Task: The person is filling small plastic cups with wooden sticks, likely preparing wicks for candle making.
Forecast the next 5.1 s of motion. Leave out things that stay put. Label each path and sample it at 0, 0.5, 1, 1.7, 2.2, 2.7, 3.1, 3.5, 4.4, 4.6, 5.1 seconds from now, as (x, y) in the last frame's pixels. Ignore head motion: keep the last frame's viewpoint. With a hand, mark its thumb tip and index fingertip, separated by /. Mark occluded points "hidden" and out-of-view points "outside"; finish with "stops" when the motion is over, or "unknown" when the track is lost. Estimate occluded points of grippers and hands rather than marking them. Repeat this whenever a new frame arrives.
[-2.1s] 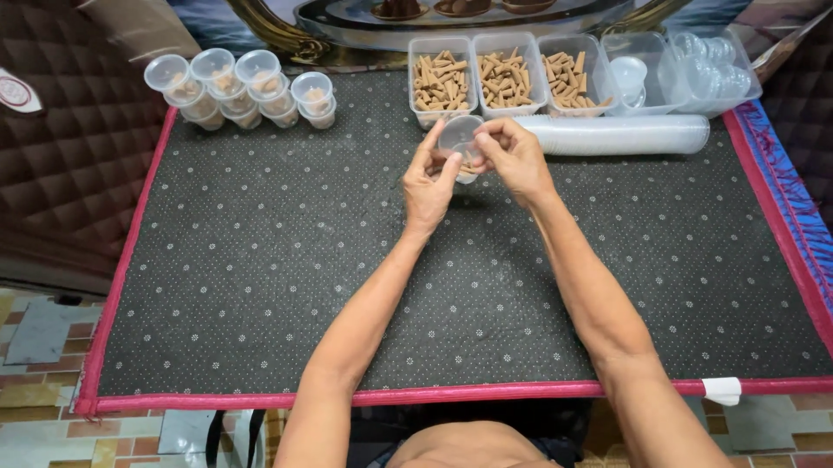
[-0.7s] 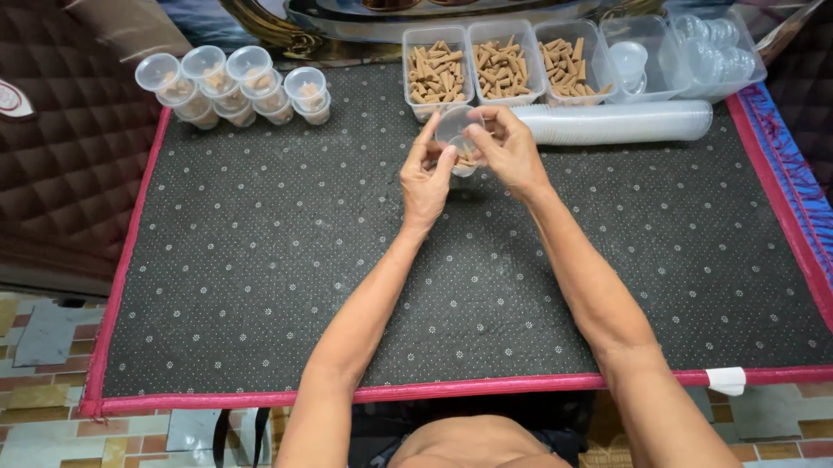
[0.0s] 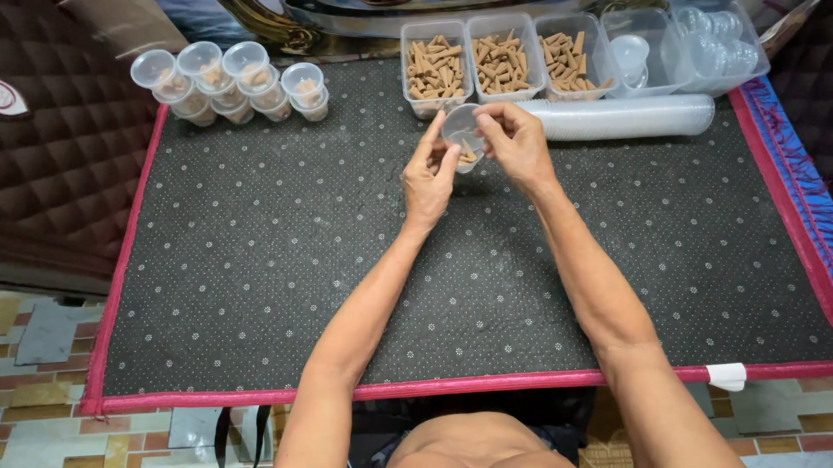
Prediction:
small clear plastic cup: (463, 155) (463, 155) (445, 141) (427, 132) (425, 129) (435, 129) (452, 134) (452, 131) (441, 138) stops
round clear plastic lid: (466, 129) (497, 99) (500, 98) (472, 123) (446, 144) (443, 149) (457, 131) (455, 129) (441, 132) (442, 137) (444, 139)
left hand: (456, 150)/(437, 113) (483, 181)/(442, 121) (457, 161)/(427, 120) (451, 148)/(408, 111) (448, 146)/(405, 110) (452, 148)/(415, 109) (461, 156)/(433, 110) (453, 144)/(434, 106) (413, 137)/(424, 111) stops
right hand: (482, 117)/(477, 110) (514, 103)/(513, 92) (517, 101)/(516, 91) (486, 118)/(485, 108) (459, 140)/(457, 134) (455, 143)/(459, 140) (468, 127)/(473, 133) (469, 126)/(474, 132) (462, 124)/(456, 115) (462, 122)/(456, 115) (460, 126)/(456, 122)

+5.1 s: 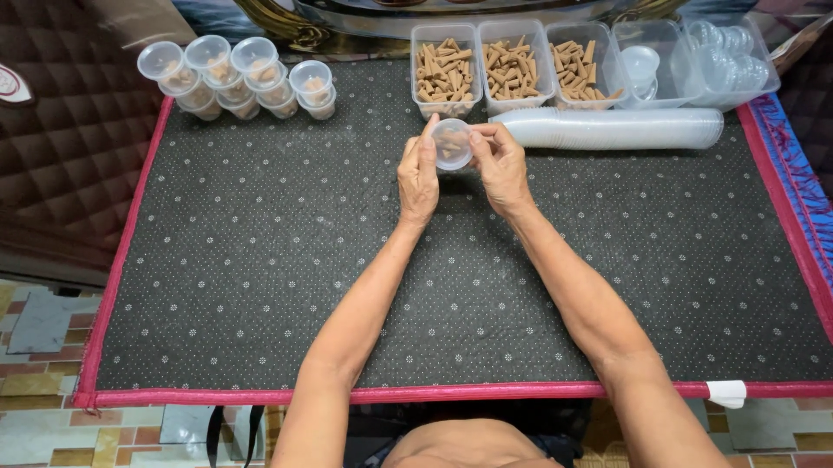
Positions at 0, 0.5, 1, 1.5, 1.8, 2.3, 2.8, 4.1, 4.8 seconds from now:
small clear plastic cup: (452, 146) (453, 149) (444, 148) (438, 145) (438, 146) (451, 131) (458, 133) (473, 150) (475, 149)
round clear plastic lid: (452, 143) (453, 149) (443, 148) (437, 145) (437, 146) (451, 127) (458, 130) (474, 150) (475, 149)
left hand: (425, 142)/(433, 116) (433, 130)/(445, 115) (428, 128)/(436, 113) (418, 126)/(425, 112) (419, 125)/(427, 112) (450, 139)/(430, 106) (453, 141)/(438, 109) (463, 156)/(459, 125) (458, 144)/(462, 125)
right hand: (468, 131)/(464, 127) (465, 132)/(461, 123) (458, 142)/(453, 127) (442, 164)/(444, 141) (442, 164)/(444, 142) (460, 141)/(460, 130) (477, 128)/(472, 114) (476, 124)/(472, 120) (475, 125)/(474, 121)

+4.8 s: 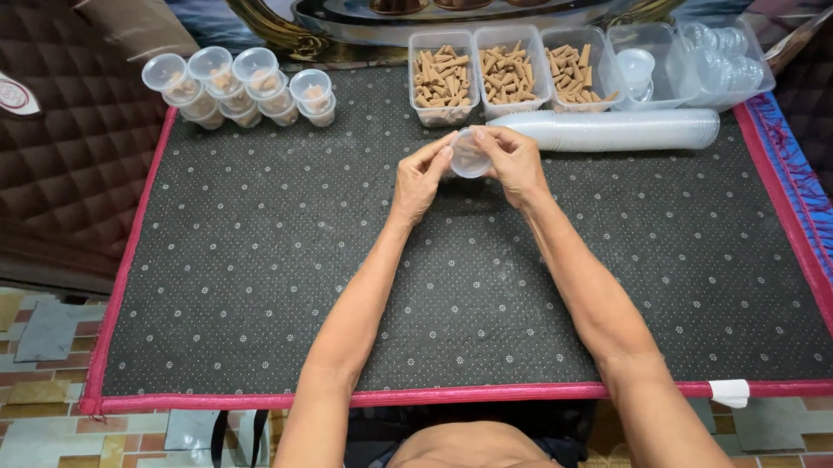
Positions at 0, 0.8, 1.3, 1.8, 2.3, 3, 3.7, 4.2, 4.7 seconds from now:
small clear plastic cup: (470, 152) (456, 152) (448, 145) (446, 136) (442, 138) (443, 145) (450, 138) (447, 140) (446, 147)
round clear plastic lid: (470, 152) (456, 152) (448, 144) (446, 133) (442, 135) (443, 144) (450, 137) (447, 139) (446, 144)
left hand: (454, 148)/(457, 129) (442, 139)/(442, 124) (430, 134)/(429, 119) (433, 135)/(427, 115) (440, 137)/(423, 129) (440, 144)/(418, 119) (446, 146)/(420, 116) (443, 145)/(414, 113) (441, 143)/(409, 113)
right hand: (470, 129)/(469, 125) (469, 133)/(464, 126) (460, 143)/(456, 122) (449, 153)/(459, 121) (449, 149)/(465, 127) (442, 159)/(459, 131) (464, 136)/(465, 119) (456, 140)/(462, 122) (446, 156)/(462, 129)

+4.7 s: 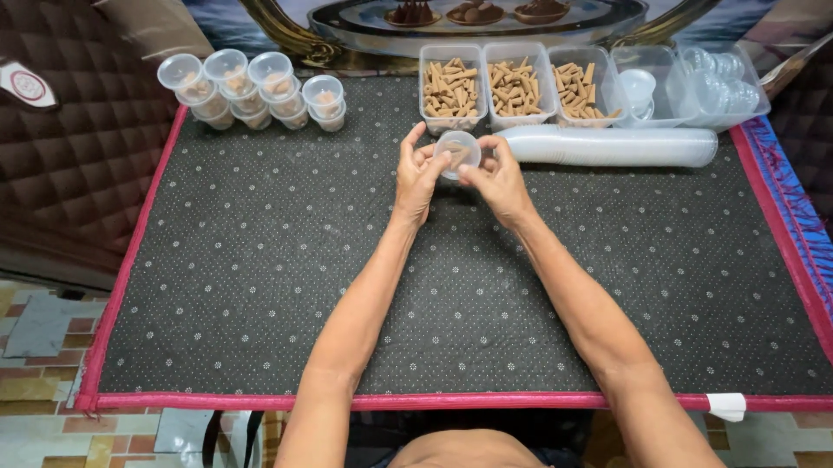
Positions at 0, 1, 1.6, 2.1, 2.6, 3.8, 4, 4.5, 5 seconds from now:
small clear plastic cup: (457, 156) (462, 157) (456, 167) (456, 169) (455, 170) (335, 94) (323, 75) stops
round clear plastic lid: (457, 153) (462, 152) (456, 164) (456, 165) (455, 166) (334, 88) (322, 68) stops
left hand: (453, 152)/(422, 122) (463, 185)/(448, 138) (451, 186)/(446, 162) (451, 187)/(443, 165) (451, 190)/(443, 169) (335, 119)/(317, 97) (322, 98)/(304, 77) stops
right hand: (457, 165)/(473, 140) (480, 145)/(474, 137) (452, 187)/(465, 158) (449, 189)/(461, 163) (449, 190)/(459, 167) (340, 112)/(344, 81) (331, 93)/(333, 66) stops

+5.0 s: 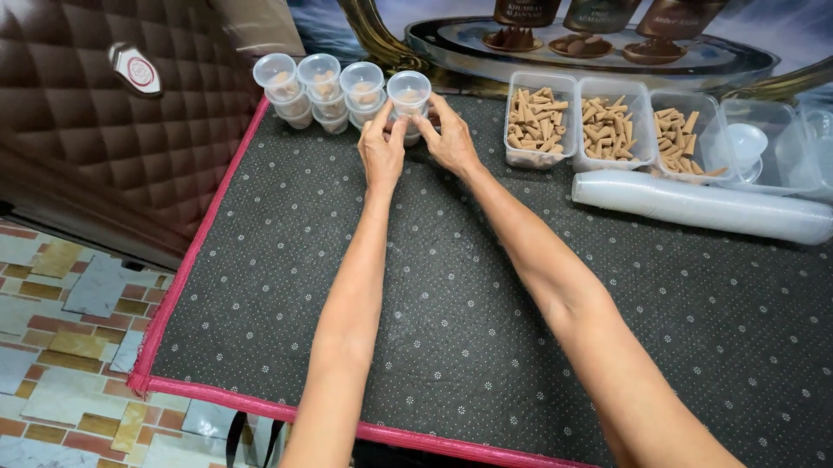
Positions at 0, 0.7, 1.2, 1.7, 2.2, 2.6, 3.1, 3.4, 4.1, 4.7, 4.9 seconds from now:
small clear plastic cup: hidden hidden hidden hidden hidden hidden hidden (590, 187) (573, 186) (564, 204) (556, 206)
left hand: (404, 119)/(389, 97) (412, 137)/(395, 121) (515, 185)/(513, 174) (535, 226)/(532, 212) (535, 226)/(531, 213) (534, 226)/(531, 212) (541, 220)/(541, 197) (586, 208)/(594, 170) (570, 204)/(567, 175) (556, 229)/(552, 188) (548, 228)/(543, 187)
right hand: (413, 115)/(418, 87) (440, 149)/(454, 116) (541, 209)/(548, 186) (555, 234)/(561, 216) (554, 233)/(560, 219) (554, 233)/(561, 219) (574, 221)/(585, 201) (584, 217)/(620, 187) (581, 214)/(615, 184) (569, 220)/(568, 211) (559, 224)/(587, 187)

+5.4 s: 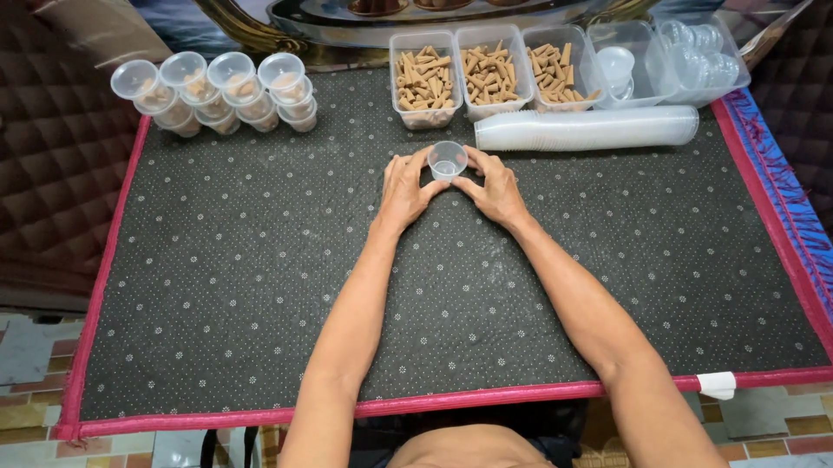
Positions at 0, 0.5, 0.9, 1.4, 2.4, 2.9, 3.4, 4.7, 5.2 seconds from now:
small brown cone-shaped stick: hidden hidden hidden hidden (493, 110) (440, 164) stops
right hand: (452, 182)/(462, 148) (452, 182)/(460, 149) (461, 178)/(466, 144) (555, 62)/(563, 46) (496, 113)/(491, 107) (477, 158)/(470, 143) (457, 173)/(456, 152) (562, 59)/(562, 48) (554, 71)/(560, 54)

